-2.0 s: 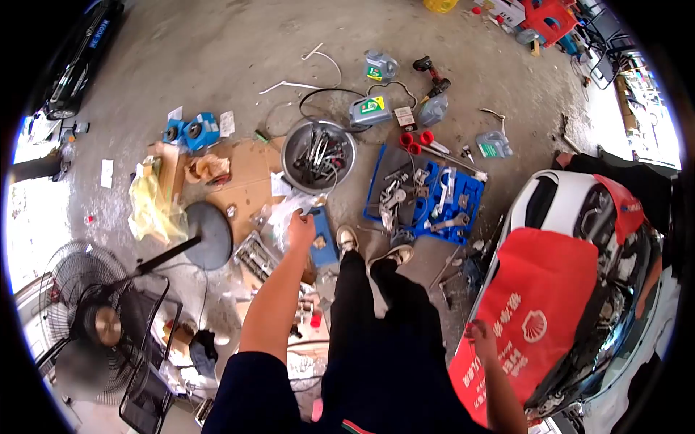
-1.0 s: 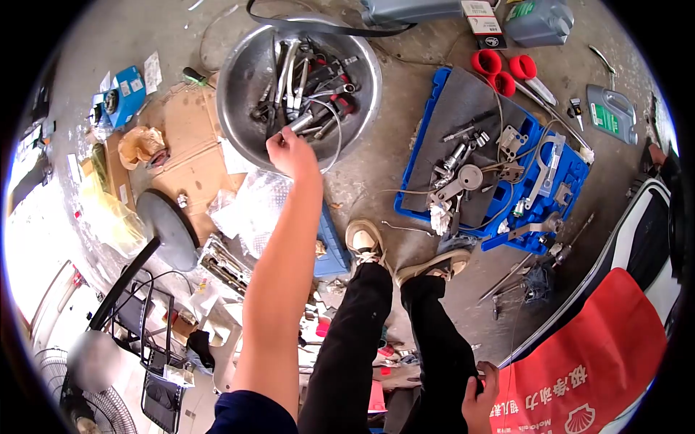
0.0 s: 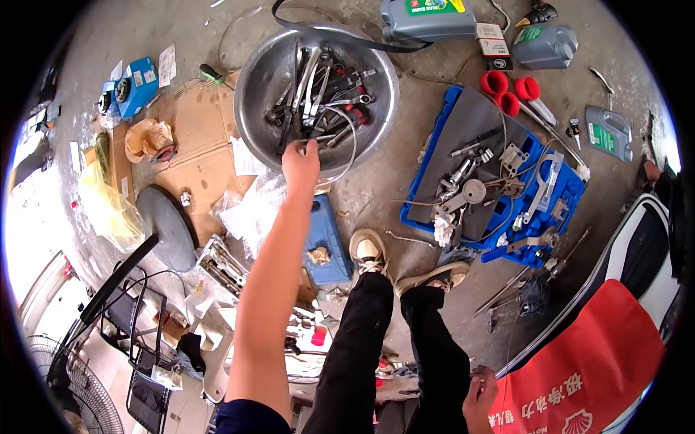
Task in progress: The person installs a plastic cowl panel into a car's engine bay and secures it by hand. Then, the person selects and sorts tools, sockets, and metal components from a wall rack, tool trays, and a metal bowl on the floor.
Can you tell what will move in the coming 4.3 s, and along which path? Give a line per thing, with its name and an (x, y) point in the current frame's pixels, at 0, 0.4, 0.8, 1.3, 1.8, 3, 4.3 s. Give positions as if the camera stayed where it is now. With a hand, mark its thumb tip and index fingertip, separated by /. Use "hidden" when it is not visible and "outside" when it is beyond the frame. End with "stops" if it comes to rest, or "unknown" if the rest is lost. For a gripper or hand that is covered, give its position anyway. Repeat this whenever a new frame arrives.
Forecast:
long chrome deep socket: (302, 146) hidden hidden hidden hidden outside outside
long black-handled pliers: (291, 100) (293, 97) (279, 151) (291, 163) (266, 140) hidden hidden
left hand: (312, 143)/(301, 142) (306, 131)/(287, 129) (289, 178)/(279, 185) (301, 186)/(284, 192) (266, 167)/(250, 163) unknown
right hand: (478, 376)/(480, 368) (482, 373)/(484, 366) (476, 376)/(478, 369) (471, 372)/(472, 368) (473, 370)/(473, 367) outside outside

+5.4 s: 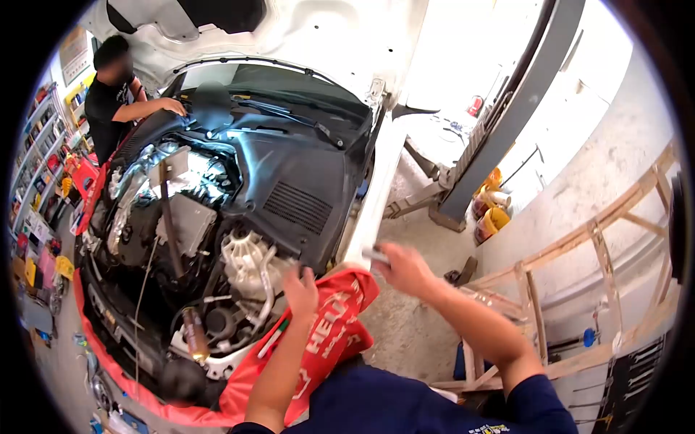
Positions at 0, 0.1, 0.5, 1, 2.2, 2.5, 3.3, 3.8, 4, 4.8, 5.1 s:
long chrome deep socket: (376, 256) (370, 196) (338, 138) (338, 140) hidden hidden hidden hidden (289, 175) outside outside
left hand: (307, 269)/(300, 263) (300, 241)/(283, 232) (298, 232)/(291, 223) (297, 238)/(293, 228) (298, 239)/(294, 230) (297, 239)/(294, 230) (298, 239)/(295, 232) (300, 241)/(296, 239) (302, 242)/(294, 238) outside outside
right hand: (375, 259)/(377, 251) (371, 202)/(374, 194) (344, 138)/(343, 133) (343, 144)/(344, 143) (342, 146)/(343, 145) (338, 142)/(342, 143) (344, 143)/(347, 146) (309, 135)/(312, 136) (285, 186)/(285, 185) outside outside

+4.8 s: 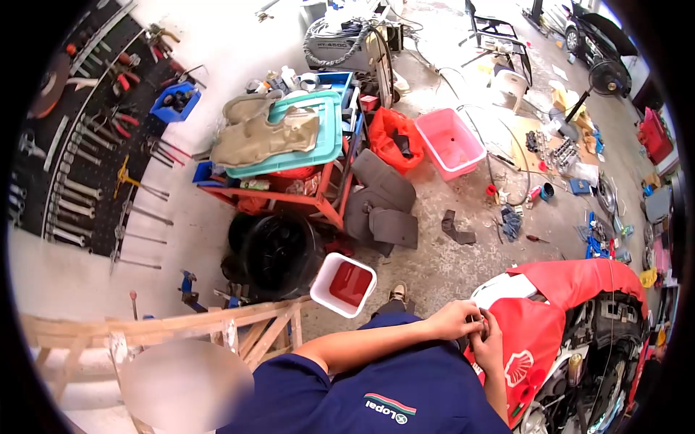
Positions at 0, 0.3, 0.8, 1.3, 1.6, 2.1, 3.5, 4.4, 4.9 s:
long chrome deep socket: (478, 324) (506, 253) (569, 147) (538, 139) (567, 151) (605, 171) hidden (607, 219) (607, 219)
left hand: (478, 326)/(476, 321) (493, 262)/(491, 263) (550, 145)/(550, 150) (528, 136)/(528, 138) (545, 139)/(542, 139) (598, 163)/(595, 162) (598, 226)/(598, 224) stops
right hand: (472, 329)/(477, 311) (492, 267)/(498, 257) (583, 169)/(580, 172) unknown

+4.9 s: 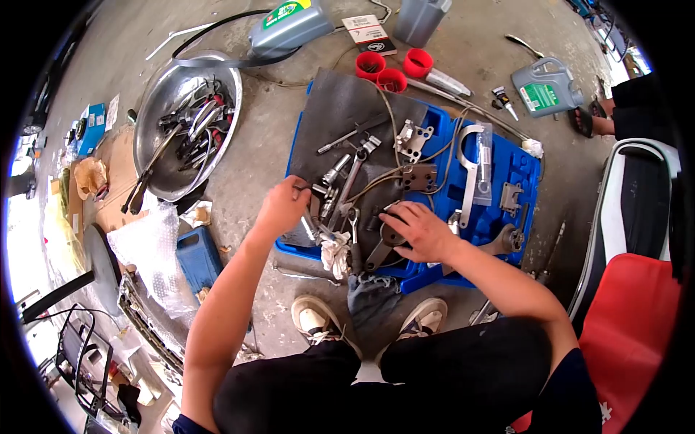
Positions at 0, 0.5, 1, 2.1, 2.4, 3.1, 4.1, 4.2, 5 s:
left hand: (307, 192)/(304, 186) (293, 163)/(282, 153) (305, 178)/(286, 162) (356, 170)/(356, 152) (372, 167)/(366, 152) (334, 202)/(321, 194) (277, 227)/(275, 221) (267, 228)/(267, 226) (228, 204)/(224, 196)
right hand: (400, 248)/(384, 218) (407, 247)/(404, 210) (445, 202)/(452, 179) (431, 200)/(433, 179) (441, 210)/(442, 190) (420, 248)/(418, 232) (421, 253)/(421, 235) (421, 254)/(421, 236) (405, 130)/(384, 115)

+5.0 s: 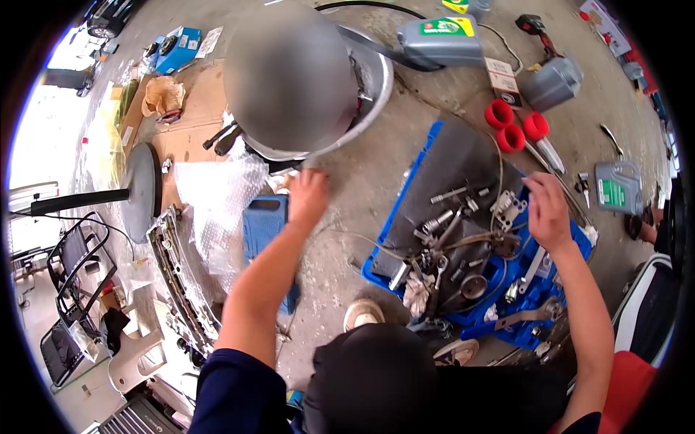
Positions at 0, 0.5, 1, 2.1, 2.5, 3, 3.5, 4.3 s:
short chrome socket: hidden hidden hidden (329, 78) (315, 115) hidden hidden hidden
silver-handled pliers: (324, 94) (317, 95) (318, 88) (318, 88) (318, 88) (305, 129) (302, 122) hidden
black cordless ratchet: hidden (278, 64) (278, 64) (278, 64) (278, 64) (278, 64) (292, 74) hidden
left hand: (327, 186)/(325, 176) (343, 196)/(333, 178) (345, 197)/(335, 180) (341, 192)/(332, 176) (341, 194)/(333, 178) (342, 196)/(333, 179) (342, 195)/(333, 178) outside/(580, 397)
right hand: (532, 198)/(525, 179) (333, 96)/(328, 78) (315, 115)/(317, 114) (335, 74)/(317, 70) (312, 120)/(313, 108) (304, 135)/(317, 122) (324, 112)/(338, 93) unknown

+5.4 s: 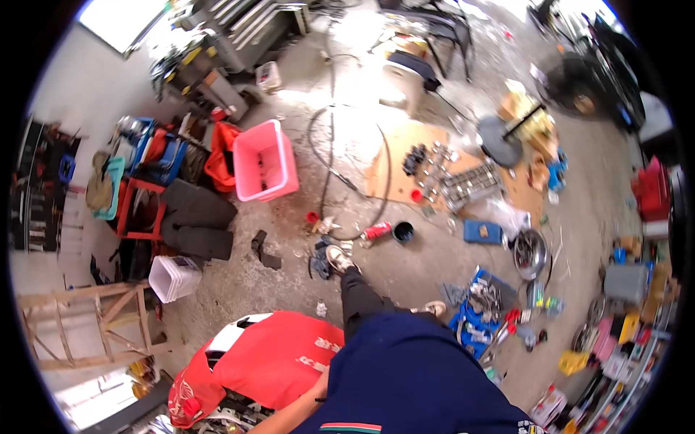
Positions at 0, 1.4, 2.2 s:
left hand: (331, 359)/(332, 365) (266, 162)/(263, 170) (242, 90)/(246, 92)
right hand: (465, 322)/(463, 324) (404, 133)/(409, 144) (315, 18)/(316, 22)

